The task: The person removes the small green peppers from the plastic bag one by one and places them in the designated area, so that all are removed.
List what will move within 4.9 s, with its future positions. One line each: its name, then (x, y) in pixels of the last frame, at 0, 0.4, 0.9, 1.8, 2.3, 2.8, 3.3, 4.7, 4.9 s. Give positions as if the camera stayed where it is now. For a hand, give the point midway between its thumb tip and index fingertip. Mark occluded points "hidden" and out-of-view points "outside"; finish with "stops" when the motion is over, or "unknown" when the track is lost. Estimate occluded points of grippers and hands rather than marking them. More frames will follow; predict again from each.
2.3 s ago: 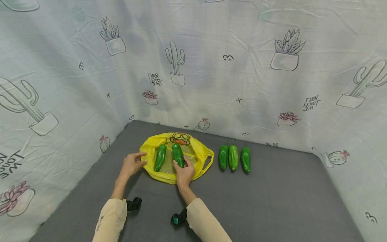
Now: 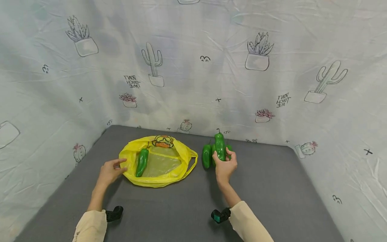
green pepper: (220, 147) (234, 147) (246, 151) (245, 155) (244, 157) (241, 157) stops
right hand: (218, 153) (232, 152) (245, 155) (244, 159) (243, 161) (241, 163) (240, 162) (242, 156) (235, 153)

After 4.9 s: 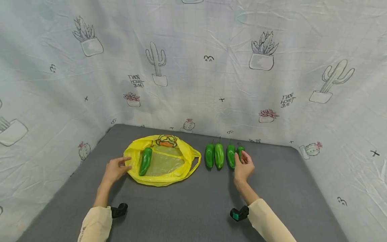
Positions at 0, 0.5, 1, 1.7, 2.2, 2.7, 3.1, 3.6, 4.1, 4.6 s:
right hand: (238, 153) (214, 157) (198, 157) (180, 157) (167, 156) (155, 157) (149, 161) (148, 161) (143, 162) (145, 162)

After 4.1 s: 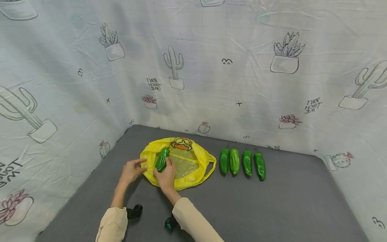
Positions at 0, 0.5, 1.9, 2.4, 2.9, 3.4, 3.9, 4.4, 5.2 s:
green pepper: (162, 160) (163, 159) (170, 157) (173, 157) (178, 161) (184, 162) (209, 149) (230, 150) (259, 155)
right hand: (158, 163) (160, 164) (168, 160) (170, 161) (175, 166) (181, 167) (207, 155) (229, 155) (257, 161)

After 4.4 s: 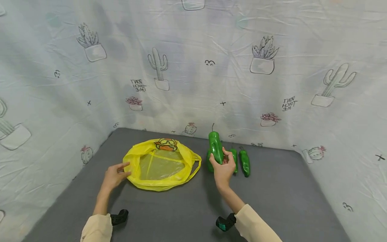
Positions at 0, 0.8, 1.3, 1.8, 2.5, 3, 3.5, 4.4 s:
green pepper: (216, 148) (243, 151) (255, 154) (262, 157) (262, 160) (259, 161) (258, 164) (255, 163)
right hand: (214, 154) (241, 157) (254, 160) (261, 162) (262, 165) (259, 166) (259, 169) (256, 169)

